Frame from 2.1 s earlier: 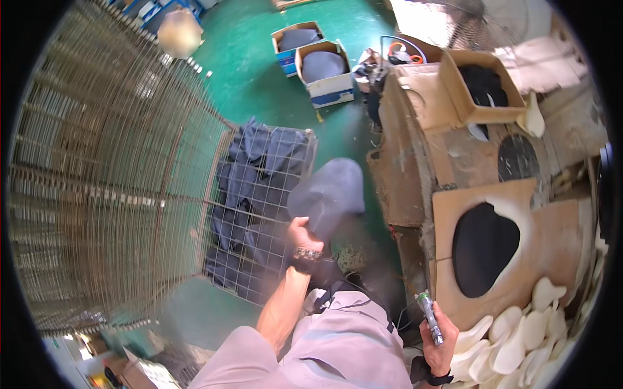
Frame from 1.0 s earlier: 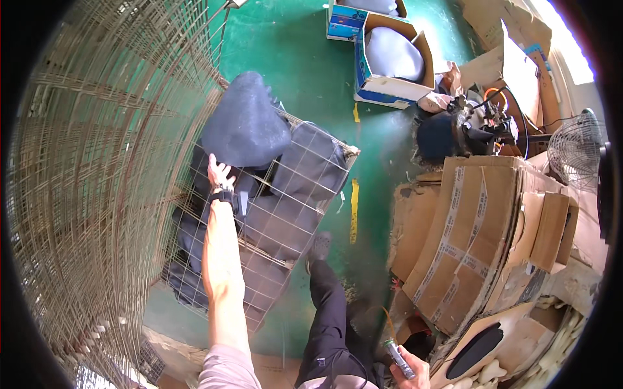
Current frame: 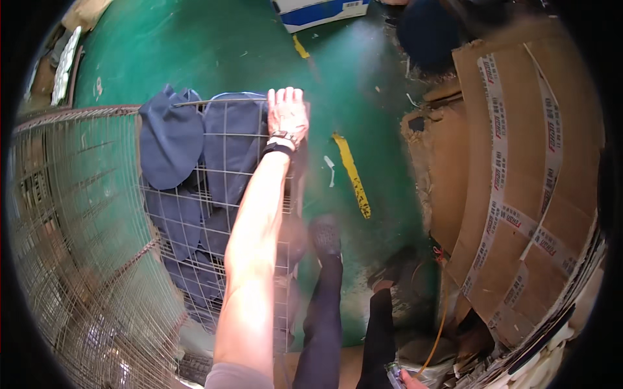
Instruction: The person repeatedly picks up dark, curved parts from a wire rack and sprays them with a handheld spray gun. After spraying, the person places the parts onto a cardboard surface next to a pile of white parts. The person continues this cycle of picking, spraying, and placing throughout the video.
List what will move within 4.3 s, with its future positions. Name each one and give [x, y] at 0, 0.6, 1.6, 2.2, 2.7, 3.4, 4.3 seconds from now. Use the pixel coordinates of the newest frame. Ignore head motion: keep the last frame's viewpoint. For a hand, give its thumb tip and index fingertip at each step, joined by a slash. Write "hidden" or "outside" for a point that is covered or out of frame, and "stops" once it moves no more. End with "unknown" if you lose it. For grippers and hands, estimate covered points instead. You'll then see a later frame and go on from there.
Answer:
metal spray gun: [395, 376] [375, 378] hidden hidden hidden hidden hidden
left hand: [299, 104]/[298, 94] [312, 127]/[309, 113] [326, 324]/[327, 327] [367, 313]/[366, 302] [389, 317]/[385, 302] [405, 320]/[407, 310] [402, 319]/[404, 302]
right hand: outside/[405, 375] outside/[385, 376] unknown

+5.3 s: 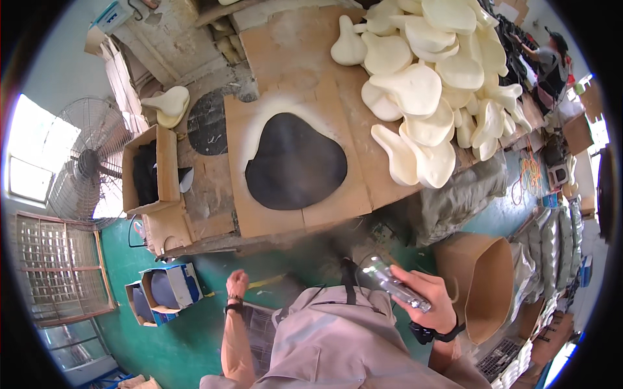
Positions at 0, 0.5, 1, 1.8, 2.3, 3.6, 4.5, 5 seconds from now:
metal spray gun: [394, 284] [422, 275] [407, 267] [403, 257] [319, 285] [260, 330] [389, 257] [384, 245]
dark saddle cover: [294, 164] [294, 164] [287, 166] [215, 167] [219, 294] [270, 368] [270, 368] hidden
left hand: [244, 274]/[242, 270] [270, 204]/[262, 199] [260, 201]/[257, 201] [205, 194]/[206, 169] [220, 324]/[213, 309] [285, 354]/[290, 353] [266, 206]/[252, 207] [266, 210]/[257, 216]
right hand: [403, 294]/[399, 264] [422, 289]/[426, 259] [413, 291]/[410, 247] [401, 270]/[401, 240] [337, 289]/[310, 272] [263, 333]/[255, 325] [397, 265]/[385, 241] [392, 255]/[386, 232]

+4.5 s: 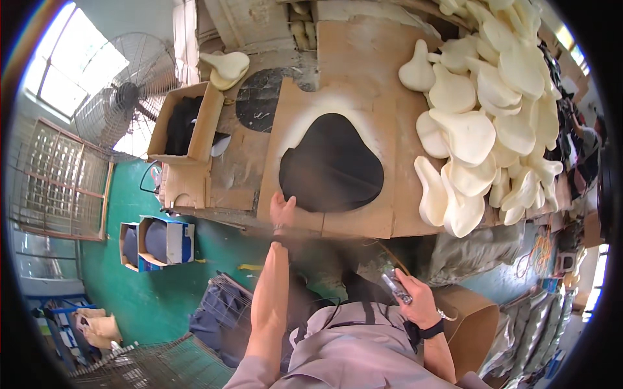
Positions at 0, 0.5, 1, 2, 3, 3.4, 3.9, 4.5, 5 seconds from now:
metal spray gun: [396, 287] [395, 274] [393, 268] [425, 262] [409, 321] [417, 313] [403, 334] [420, 275] [411, 317]
left hand: [294, 196]/[279, 192] [291, 199]/[280, 203] [304, 156]/[305, 160] [270, 197]/[330, 173] [272, 284]/[269, 286] [270, 308]/[269, 304] [274, 282]/[275, 283] [274, 299]/[272, 298] [273, 281]/[276, 281]
right hand: [400, 297]/[399, 271] [399, 286]/[402, 262] [396, 282]/[402, 257] [426, 272]/[431, 245] [402, 333]/[417, 304] [411, 323]/[427, 295] [410, 348]/[411, 314] [419, 293]/[428, 254] [420, 332]/[421, 294]

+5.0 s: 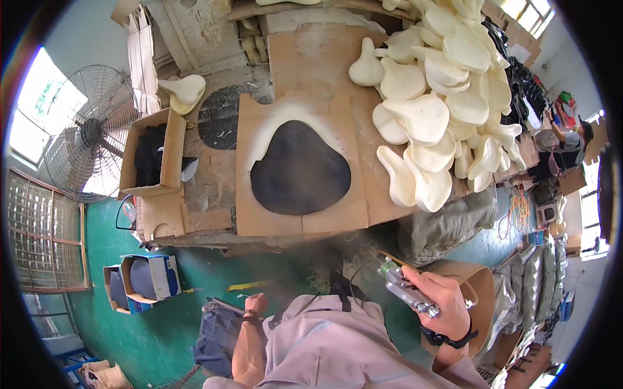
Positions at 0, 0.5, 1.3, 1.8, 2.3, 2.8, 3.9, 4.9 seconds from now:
metal spray gun: [407, 288] [409, 278] [406, 287] [427, 287] [407, 276] [399, 273] [332, 206] [322, 192]
dark saddle cover: [300, 171] [300, 171] [300, 171] [300, 171] [304, 170] [294, 121] [252, 220] [253, 309]
left hand: [264, 295]/[267, 295] [271, 304]/[269, 301] [261, 247]/[262, 245] [269, 204]/[264, 201] [272, 184]/[272, 185] [255, 105]/[254, 104] [218, 250]/[225, 235] [233, 344]/[234, 342]
right hand: [419, 300]/[410, 264] [417, 299]/[412, 259] [409, 308]/[409, 271] [424, 299]/[432, 270] [406, 289]/[412, 261] [400, 286]/[403, 257] [333, 216]/[330, 203] [327, 201]/[333, 200]

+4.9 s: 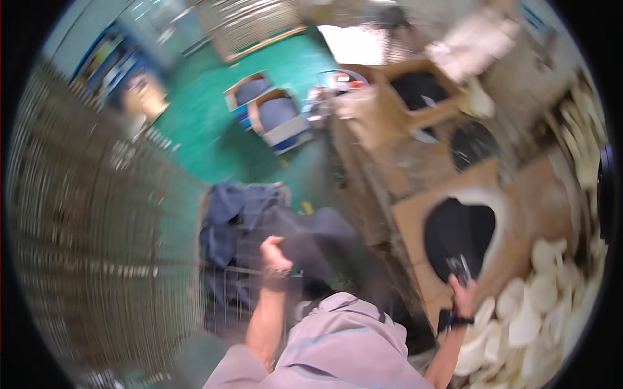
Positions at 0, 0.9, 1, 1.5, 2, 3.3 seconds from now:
metal spray gun: [458, 269] [362, 260] [360, 256] [396, 286] [429, 312] [438, 312]
dark saddle cover: [316, 243] [223, 270] [217, 280] [216, 267] [216, 267] hidden
dark saddle cover: [458, 236] [458, 236] [458, 236] [458, 236] [458, 236] [486, 254]
left hand: [278, 237]/[280, 237] [208, 282]/[211, 281] [205, 297]/[206, 293] [300, 260]/[301, 260] [392, 237]/[393, 233] [477, 211]/[473, 210]
right hand: [452, 277]/[454, 281] [361, 270]/[363, 268] [359, 265]/[361, 263] [359, 285]/[358, 271] [422, 317]/[434, 308] [433, 320]/[441, 317]

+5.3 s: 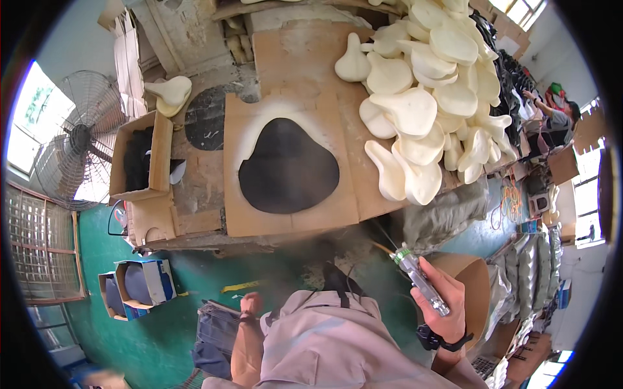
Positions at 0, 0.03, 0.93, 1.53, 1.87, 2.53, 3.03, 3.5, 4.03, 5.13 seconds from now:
metal spray gun: [420, 280] [423, 282] [405, 246] [405, 277] [401, 283] [403, 282] [421, 274] [344, 230] [322, 186] [286, 302]
dark saddle cover: [288, 169] [288, 169] [288, 169] [288, 169] [288, 169] [288, 169] [288, 169] [298, 163] [224, 101] [294, 387]
left hand: [259, 302]/[259, 301] [258, 298]/[259, 295] [261, 302]/[261, 301] [256, 286]/[258, 285] [261, 292]/[263, 293] [246, 240]/[247, 235] [260, 205]/[252, 196] [261, 156]/[263, 155] [166, 139]/[167, 123] outside
right hand: [415, 293]/[421, 259] [419, 295]/[426, 261] [404, 260]/[407, 228] [418, 287]/[407, 251] [416, 296]/[403, 259] [406, 297]/[405, 267] [419, 284]/[423, 255] [349, 236]/[345, 218] [326, 194]/[322, 184] [295, 305]/[280, 301]

